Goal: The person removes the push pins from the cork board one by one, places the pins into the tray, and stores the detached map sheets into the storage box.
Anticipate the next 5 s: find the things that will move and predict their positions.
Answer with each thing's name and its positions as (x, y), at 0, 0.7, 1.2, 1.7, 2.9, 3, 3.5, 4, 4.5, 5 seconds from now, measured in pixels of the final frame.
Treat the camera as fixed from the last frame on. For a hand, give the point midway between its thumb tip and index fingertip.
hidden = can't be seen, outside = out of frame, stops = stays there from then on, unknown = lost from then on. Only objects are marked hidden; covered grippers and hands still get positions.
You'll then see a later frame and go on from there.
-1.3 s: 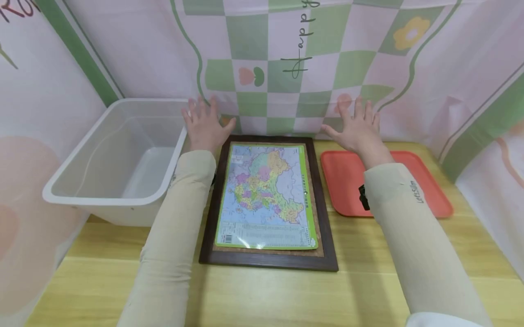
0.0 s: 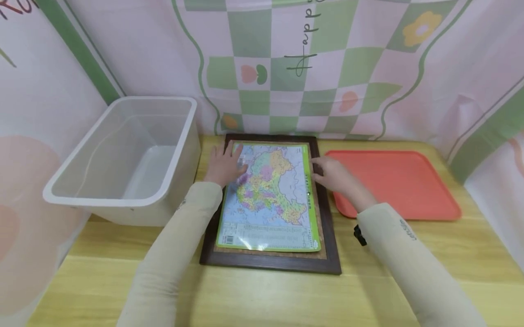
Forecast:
right hand: (321, 167) (320, 188) (318, 193) stops

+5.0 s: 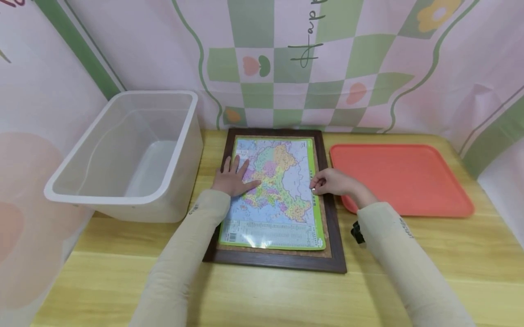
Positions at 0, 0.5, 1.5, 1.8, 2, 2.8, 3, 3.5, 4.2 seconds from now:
small metal push pin: (314, 190) (313, 190) (313, 190) (313, 190) (313, 187) (332, 166) (339, 164) (364, 167) (372, 172)
right hand: (323, 191) (323, 191) (324, 191) (322, 189) (322, 186) (342, 165) (351, 162) (376, 164) (382, 168)

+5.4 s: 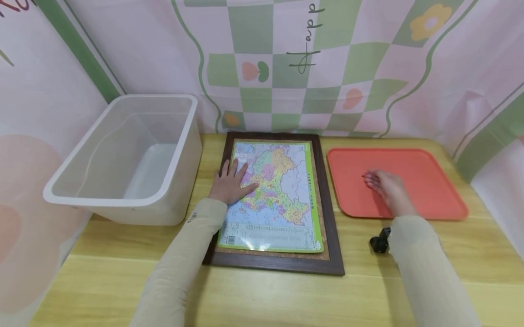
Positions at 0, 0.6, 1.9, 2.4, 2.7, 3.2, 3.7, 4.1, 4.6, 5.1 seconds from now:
right hand: (379, 169) (363, 162) (331, 173) stops

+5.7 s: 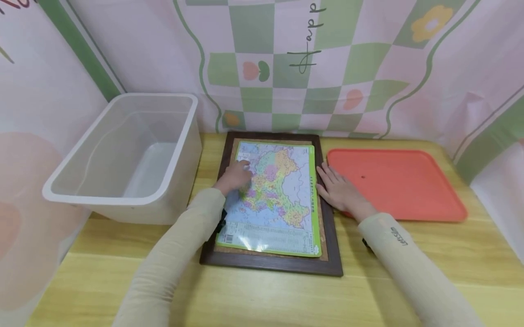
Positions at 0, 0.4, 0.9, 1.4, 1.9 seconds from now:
green-bordered map sheet: (272, 194) (272, 194) (274, 194) (275, 192) (271, 181)
left hand: (261, 166) (249, 156) (248, 160) (250, 157) (251, 141)

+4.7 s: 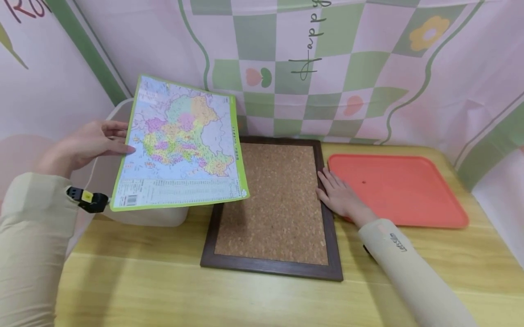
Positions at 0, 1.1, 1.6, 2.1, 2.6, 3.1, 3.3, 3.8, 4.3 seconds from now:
green-bordered map sheet: (182, 145) (162, 132) (138, 128) (119, 129) (116, 130) (116, 138) (115, 138) (120, 142) (120, 142)
left hand: (145, 137) (117, 130) (87, 126) (63, 128) (58, 128) (69, 124) (68, 125) (73, 125) unknown

